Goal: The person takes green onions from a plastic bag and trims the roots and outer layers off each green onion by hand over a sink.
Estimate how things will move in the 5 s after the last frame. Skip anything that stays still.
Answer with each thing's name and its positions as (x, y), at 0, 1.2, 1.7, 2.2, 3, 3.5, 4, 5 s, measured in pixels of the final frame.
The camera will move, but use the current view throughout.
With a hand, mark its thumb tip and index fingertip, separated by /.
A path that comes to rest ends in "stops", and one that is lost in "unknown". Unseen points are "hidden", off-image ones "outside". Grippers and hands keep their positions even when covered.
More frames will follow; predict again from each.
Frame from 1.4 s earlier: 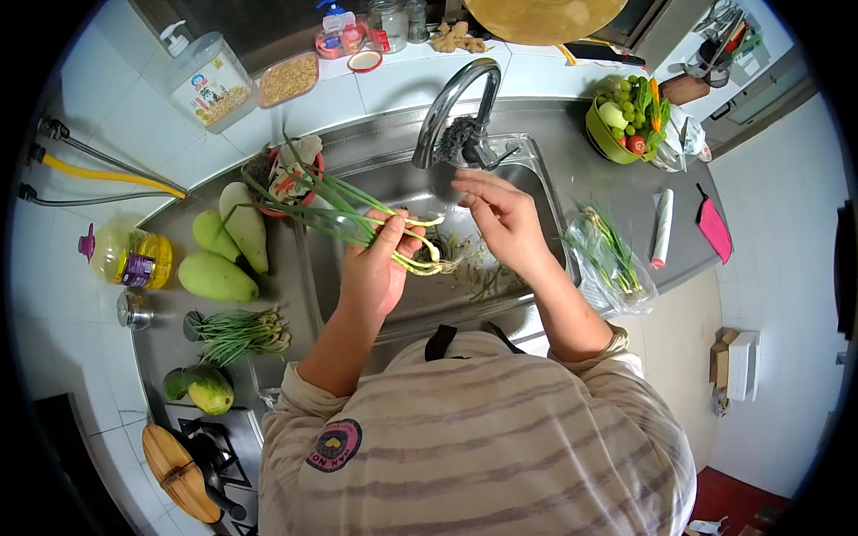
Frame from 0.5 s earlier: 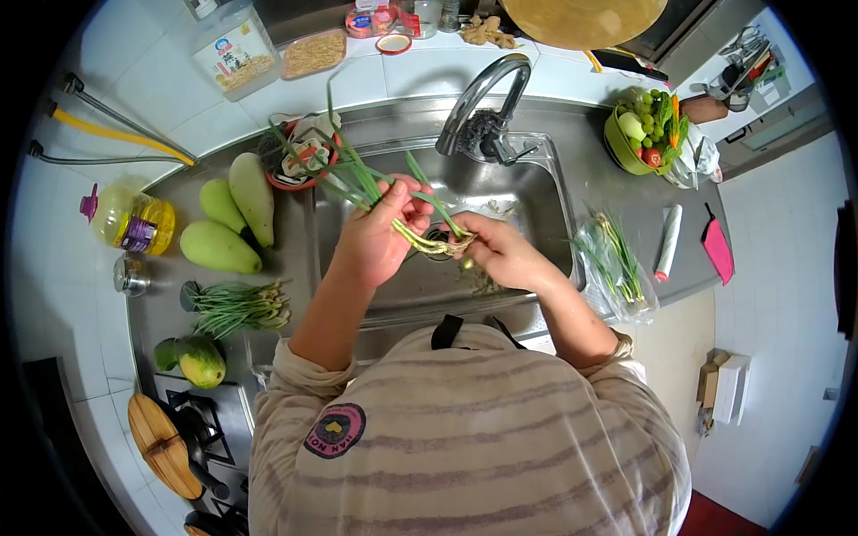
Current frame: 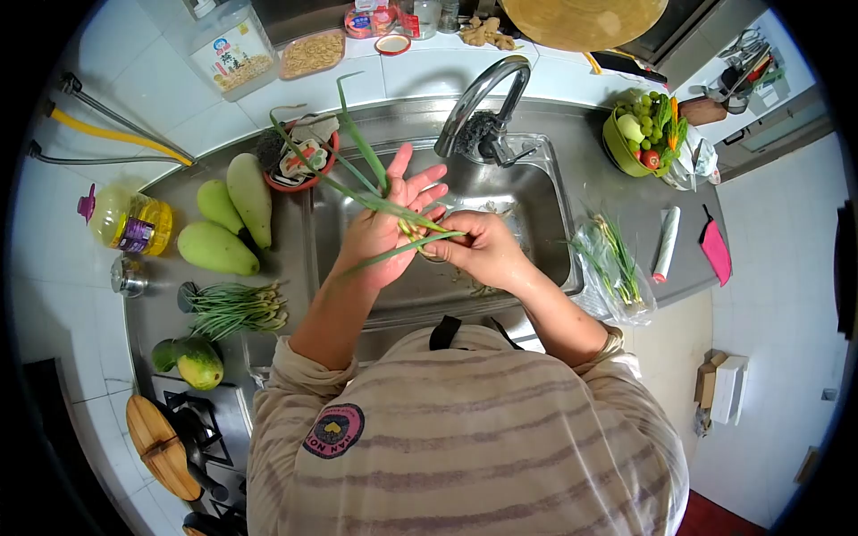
small bunch of green onions: (389, 209) (390, 216) (383, 207) (343, 190) (387, 206) (377, 197) (376, 188) (372, 198)
left hand: (402, 181)/(410, 151) (439, 215)/(440, 204) (428, 210)/(432, 201) (373, 188)/(377, 176) (428, 213)/(427, 205) (413, 203)/(418, 199) (389, 180)/(399, 184) (399, 194)/(407, 198)
right hand: (433, 246)/(432, 240) (459, 224)/(460, 213) (470, 207)/(471, 211) (520, 190)/(513, 199) (452, 227)/(450, 214) (467, 202)/(461, 202) (476, 212)/(466, 213) (476, 204)/(472, 207)

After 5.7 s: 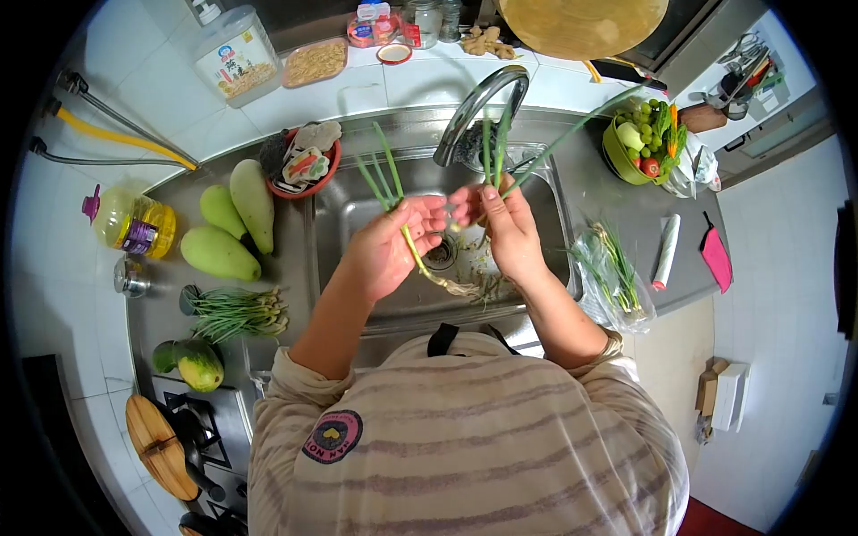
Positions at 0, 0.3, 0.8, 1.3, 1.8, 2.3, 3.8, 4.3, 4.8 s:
small bunch of green onions: (442, 198) (412, 205) (401, 208) (405, 200) (424, 207) (420, 216) (414, 203) (411, 221) (402, 235)
left hand: (406, 203)/(439, 201) (392, 191)/(431, 176) (380, 186)/(412, 165) (381, 194)/(405, 177) (401, 210)/(405, 189) (432, 223)/(435, 217) (426, 230)/(427, 220) (431, 236)/(433, 226) (429, 241)/(432, 231)
right hand: (488, 187)/(477, 194) (443, 237)/(431, 232) (444, 245)/(438, 251) (455, 238)/(448, 244) (458, 224)/(453, 236) (460, 237)/(453, 216) (465, 209)/(469, 212) (465, 241)/(458, 231) (457, 247)/(454, 232)

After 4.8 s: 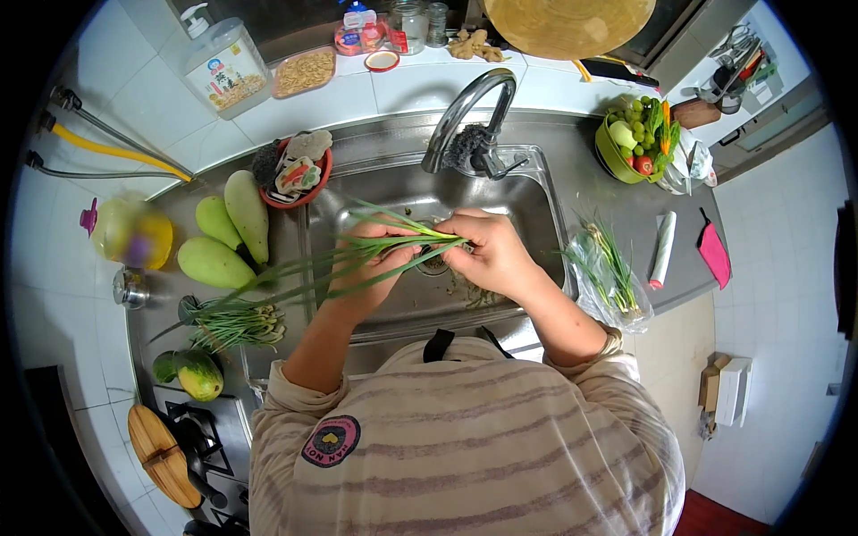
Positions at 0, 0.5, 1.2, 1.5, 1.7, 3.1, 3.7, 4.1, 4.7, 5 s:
small bunch of green onions: (389, 244) (387, 250) (392, 244) (381, 254) (379, 254) (368, 251) (401, 242) (349, 282) (229, 320) (238, 321)
left hand: (416, 250)/(418, 240) (425, 249)/(427, 240) (420, 245)/(420, 238) (425, 252)/(424, 244) (421, 250)/(419, 242) (396, 246)/(391, 242) (438, 293)/(436, 266) (345, 298)/(352, 280) (205, 323)/(207, 327) (261, 280)/(251, 274)
right hand: (444, 254)/(440, 240) (445, 249)/(446, 238) (451, 252)/(446, 240) (446, 249)/(447, 241) (455, 231)/(457, 233) (491, 187)/(481, 193) (421, 277)/(427, 270) (375, 313)/(382, 299) (436, 309)/(433, 293) (509, 310)/(511, 296)

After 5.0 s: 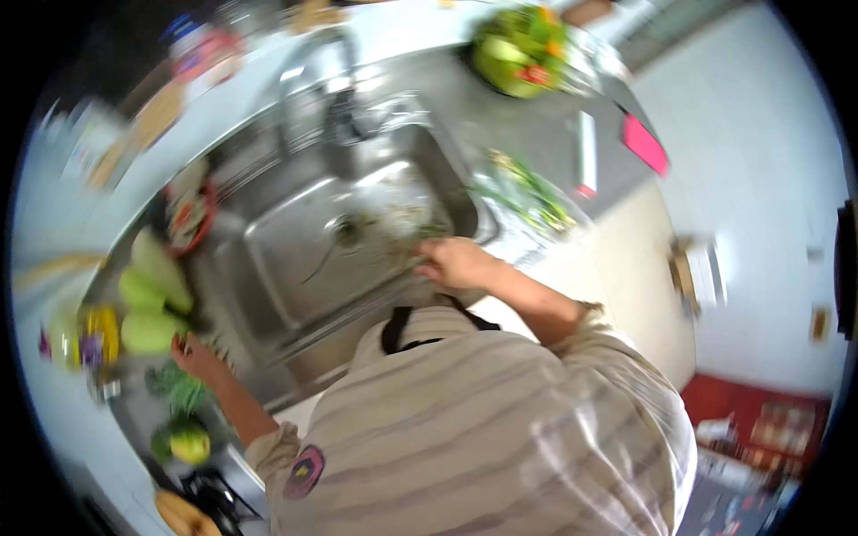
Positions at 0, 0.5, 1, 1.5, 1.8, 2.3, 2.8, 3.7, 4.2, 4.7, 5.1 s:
pair of long green onions: hidden (491, 213) (491, 213) (489, 182) (447, 146) (418, 146) (409, 145) (394, 157) (386, 185) (398, 170) (379, 171)
left hand: (189, 331)/(180, 329) (515, 222)/(529, 216) (523, 216)/(529, 216) (565, 170)/(573, 159) (541, 164)/(544, 159) (525, 148)/(526, 145) (537, 146)/(532, 143) (511, 135)/(508, 132) (525, 144)/(519, 137) (506, 142)/(505, 140) (484, 139)/(485, 139)
right hand: (423, 269)/(421, 253) (563, 212)/(564, 204) (573, 208)/(574, 204) (571, 195)/(563, 200) (572, 176)/(558, 185) (547, 176)/(531, 168) (552, 168)/(557, 157) (608, 142)/(603, 139) (553, 163)/(547, 155) (551, 154)/(550, 149) (555, 136)/(544, 129)

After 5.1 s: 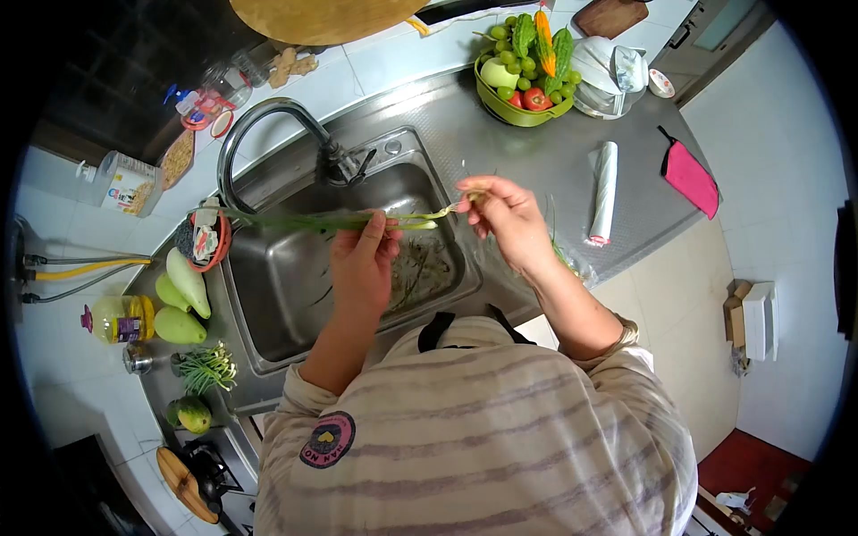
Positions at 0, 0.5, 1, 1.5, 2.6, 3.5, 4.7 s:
pair of long green onions: (349, 221) (340, 243) (336, 237) (340, 236) (463, 228) (244, 301) (181, 307)
handful of green onions with roots: (535, 232) (535, 232) (535, 232) (535, 232) (566, 223) (197, 315) (154, 313)
left hand: (375, 215)/(380, 213) (379, 237)/(379, 228) (367, 235)/(371, 233) (357, 237)/(362, 227) (495, 270)/(511, 259) (272, 299)/(281, 281) (194, 295)/(189, 289)
right hand: (484, 198)/(464, 191) (451, 247)/(451, 247) (473, 237)/(458, 238) (534, 263)/(533, 260) (612, 217)/(597, 226) (293, 311)/(294, 306) (274, 291)/(276, 283)

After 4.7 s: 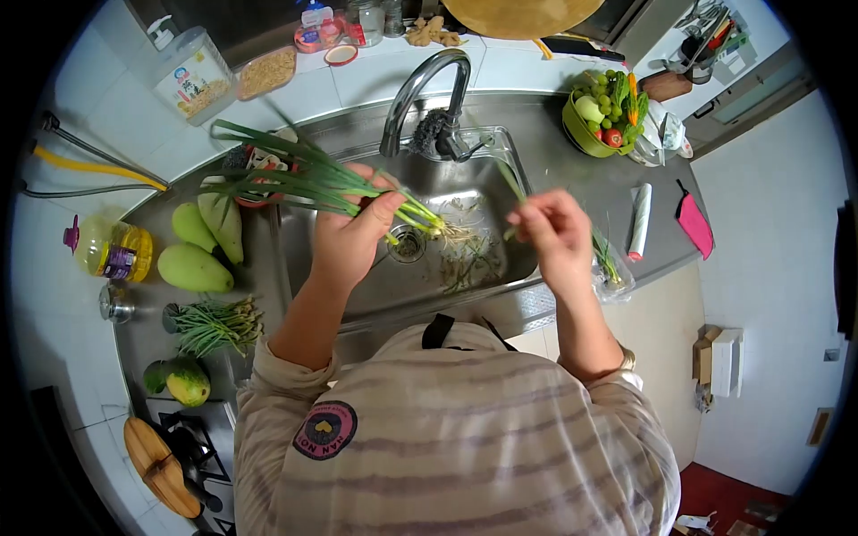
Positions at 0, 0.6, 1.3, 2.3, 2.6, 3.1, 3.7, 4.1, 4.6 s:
pair of long green onions: (349, 202) (371, 203) (372, 191) (371, 204) (366, 199) (380, 200) (388, 206) stops
handful of green onions with roots: (351, 184) (369, 194) (378, 169) (368, 191) (365, 186) (378, 189) (389, 189) (384, 190) (385, 175)
left hand: (390, 190)/(378, 182) (434, 215)/(421, 193) (422, 191)/(426, 184) (418, 200)/(421, 195) (413, 196)/(417, 194) (402, 192)/(408, 195) (414, 195)/(426, 185) (418, 208)/(427, 182) (421, 204)/(425, 183)
right hand: (525, 210)/(522, 205) (458, 216)/(454, 210) (462, 218)/(450, 226) (498, 195)/(494, 181) (471, 217)/(468, 205) (486, 235)/(484, 248) (478, 198)/(480, 192) (433, 241)/(445, 239) (469, 208)/(459, 213)

